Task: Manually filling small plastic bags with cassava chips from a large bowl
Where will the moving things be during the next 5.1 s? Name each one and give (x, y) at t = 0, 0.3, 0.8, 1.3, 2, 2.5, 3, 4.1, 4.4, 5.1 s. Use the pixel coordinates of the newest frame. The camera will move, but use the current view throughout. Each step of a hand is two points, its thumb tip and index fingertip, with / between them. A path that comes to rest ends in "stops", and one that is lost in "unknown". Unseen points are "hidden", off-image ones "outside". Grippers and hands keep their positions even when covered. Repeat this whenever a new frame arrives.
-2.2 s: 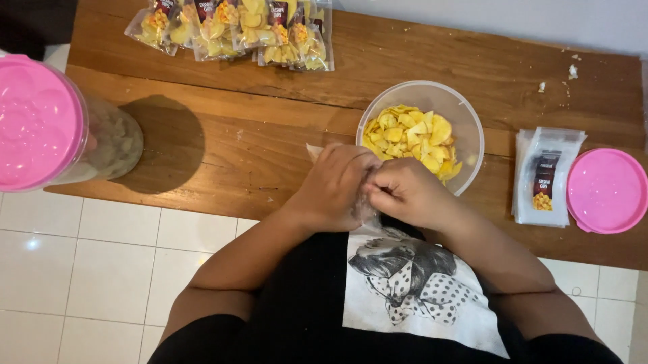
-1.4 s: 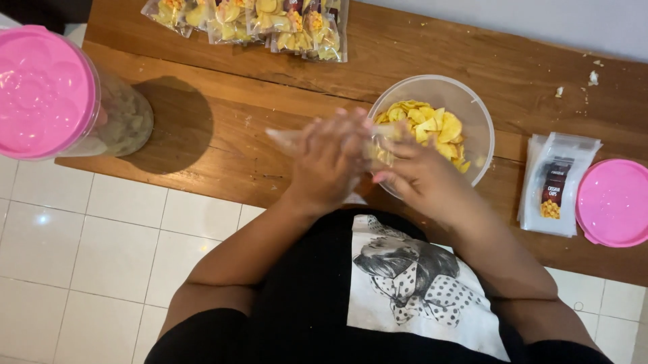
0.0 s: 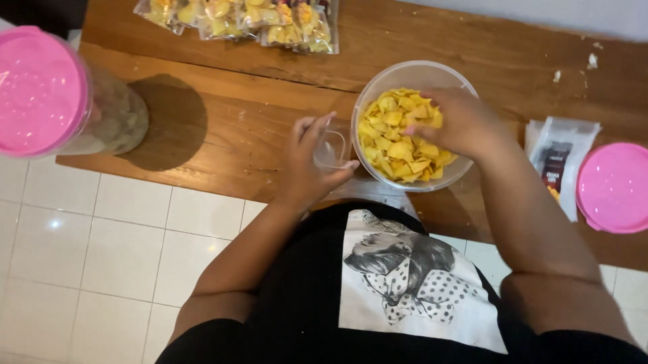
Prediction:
small clear plastic bag: (330, 152) (345, 159) (340, 154) (332, 149) (354, 147) (356, 146) (351, 141) (357, 153) (361, 149) (374, 150)
pinch of yellow cassava chips: hidden hidden (406, 111) (405, 110) (402, 123) hidden hidden hidden hidden hidden
pinch of yellow cassava chips: hidden hidden hidden hidden hidden hidden hidden (438, 99) (419, 121) (403, 131)
left hand: (355, 166)/(332, 114) (368, 178)/(352, 121) (366, 178)/(337, 121) (371, 168)/(347, 111) (404, 170)/(386, 108) (401, 165)/(374, 106) (379, 158)/(349, 103) (390, 177)/(370, 113) (393, 178)/(376, 112) (393, 181)/(390, 113)
right hand: (412, 135)/(423, 95) (392, 172)/(390, 128) (414, 125)/(411, 106) (419, 126)/(415, 112) (406, 145)/(402, 118) (410, 105)/(407, 99) (399, 173)/(380, 135) (409, 103)/(423, 90) (398, 124)/(407, 110) (404, 132)/(415, 114)

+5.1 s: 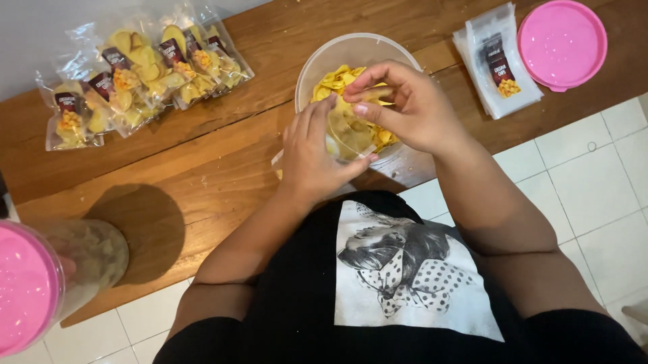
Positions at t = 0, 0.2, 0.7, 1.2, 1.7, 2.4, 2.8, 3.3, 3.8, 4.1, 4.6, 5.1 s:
small clear plastic bag: (339, 140) (340, 136) (327, 134) (324, 144) (322, 150) (340, 133) (319, 126) (311, 127) (316, 134) (324, 136) (346, 128) (347, 121)
pinch of yellow cassava chips: hidden hidden hidden hidden (375, 78) (359, 103) hidden hidden hidden hidden hidden hidden
pinch of yellow cassava chips: hidden hidden hidden hidden hidden hidden hidden hidden (349, 90) (368, 72) (379, 74) (368, 92)
left hand: (373, 157)/(333, 99) (379, 156)/(337, 98) (364, 139)/(318, 96) (354, 148)/(307, 116) (357, 149)/(307, 114) (370, 146)/(332, 86) (342, 140)/(308, 79) (335, 135)/(290, 81) (344, 146)/(295, 96) (360, 140)/(309, 99) (375, 135)/(330, 84) (381, 126)/(329, 79)
right hand: (356, 110)/(356, 88) (356, 112)/(357, 85) (362, 89)/(353, 76) (367, 146)/(348, 131) (362, 96)/(359, 88) (367, 100)/(356, 83) (358, 137)/(346, 98) (348, 151)/(345, 112) (356, 111)/(340, 81) (368, 101)/(357, 63) (375, 101)/(370, 60) (376, 82)/(360, 67)

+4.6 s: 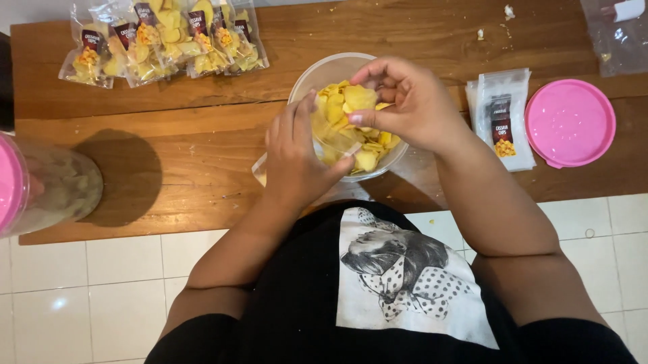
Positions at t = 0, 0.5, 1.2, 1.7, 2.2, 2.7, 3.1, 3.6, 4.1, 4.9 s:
small clear plastic bag: (320, 140) (324, 134) (319, 136) (315, 130) (305, 128) (301, 128) (302, 124) (308, 113) (306, 132) (322, 136)
pinch of yellow cassava chips: (359, 99) (345, 112) hidden hidden hidden hidden hidden hidden hidden hidden
pinch of yellow cassava chips: hidden hidden (366, 122) (366, 122) (366, 122) (363, 120) (361, 119) (334, 93) (331, 112) hidden
left hand: (348, 154)/(313, 94) (356, 147)/(316, 90) (347, 150)/(312, 96) (343, 147)/(298, 92) (336, 137)/(285, 92) (331, 139)/(283, 89) (334, 143)/(293, 83) (347, 133)/(309, 63) (343, 149)/(326, 86) (358, 170)/(326, 89)
right hand: (349, 122)/(355, 84) (355, 105)/(343, 87) (409, 129)/(414, 124) (395, 129)/(395, 128) (414, 82)/(413, 67) (369, 143)/(363, 126) (360, 135)/(359, 124) (343, 95)/(337, 84) (334, 135)/(333, 128) (354, 119)/(352, 107)

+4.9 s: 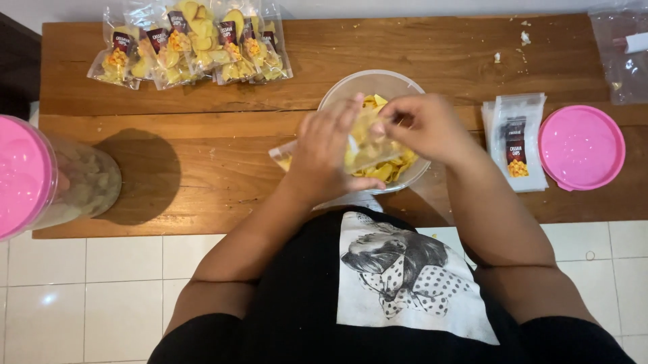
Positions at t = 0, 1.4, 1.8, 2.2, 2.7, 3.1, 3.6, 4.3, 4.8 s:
small clear plastic bag: (349, 147) (284, 130) (323, 157) (322, 159) (324, 157) (315, 131) (306, 127) stops
left hand: (382, 181)/(361, 103) (305, 145)/(270, 105) (334, 180)/(312, 135) (339, 176)/(316, 138) (337, 173)/(316, 138) (338, 150)/(315, 117) (329, 145)/(309, 114) stops
right hand: (381, 132)/(379, 120) (399, 161)/(383, 120) (370, 184)/(375, 115) (356, 159)/(360, 125) (353, 123)/(350, 117) (349, 110)/(354, 105) (354, 175)/(347, 164) (352, 147)/(333, 118) (350, 113)/(350, 128)

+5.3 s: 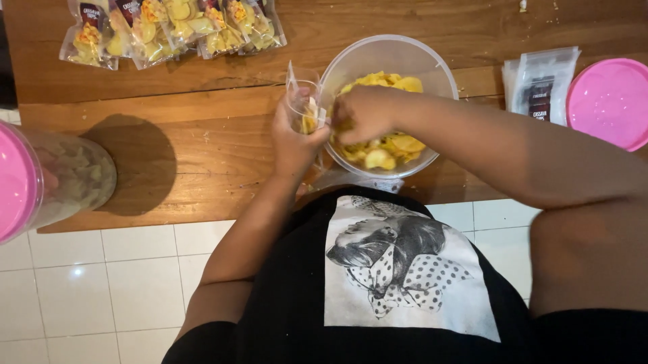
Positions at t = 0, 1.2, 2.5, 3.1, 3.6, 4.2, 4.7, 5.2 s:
small clear plastic bag: (306, 107) (303, 108) (307, 112) (322, 121) (318, 123) (304, 131) (316, 152) (344, 171)
left hand: (331, 126)/(308, 92) (328, 124)/(308, 97) (334, 129)/(313, 101) (348, 141)/(325, 108) (344, 141)/(322, 109) (331, 152)/(295, 110) (338, 173)/(301, 132) (365, 189)/(326, 153)
right hand: (337, 142)/(343, 133) (368, 138)/(368, 146) (366, 44)/(369, 55) (370, 69)/(372, 84) (349, 79)/(362, 75) (381, 128)/(377, 115) (374, 133)/(368, 121) (408, 118)/(401, 110)

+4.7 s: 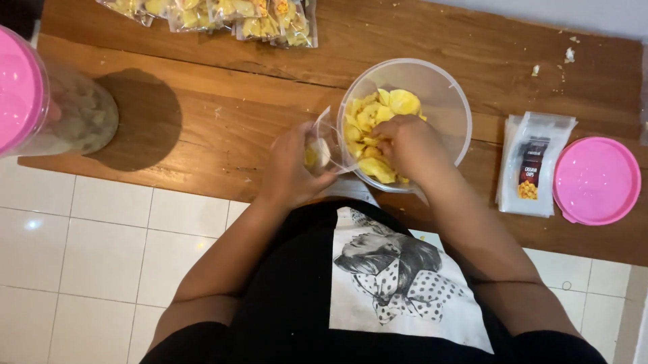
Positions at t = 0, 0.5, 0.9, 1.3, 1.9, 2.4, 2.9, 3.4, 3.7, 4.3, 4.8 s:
small clear plastic bag: (324, 149) (346, 173) (354, 171) (361, 174) (366, 174) (362, 172) (355, 173) (366, 172) (336, 166) (275, 167) (288, 154)
pinch of yellow cassava chips: hidden hidden hidden hidden hidden hidden (413, 114) (365, 173) hidden hidden hidden
left hand: (339, 174)/(315, 126) (361, 195)/(334, 151) (371, 190)/(336, 151) (376, 197)/(344, 162) (374, 191)/(348, 160) (377, 192)/(339, 158) (372, 190)/(334, 160) (376, 182)/(342, 149) (356, 186)/(331, 143) (275, 208)/(298, 145) (290, 190)/(312, 140)
right hand: (381, 148)/(378, 135) (417, 137)/(413, 129) (412, 129)/(410, 119) (412, 134)/(407, 118) (402, 156)/(405, 146) (408, 150)/(411, 137) (409, 133)/(416, 108) (376, 199)/(376, 166) (357, 183)/(352, 182) (404, 132)/(418, 133) (418, 152)/(423, 135)

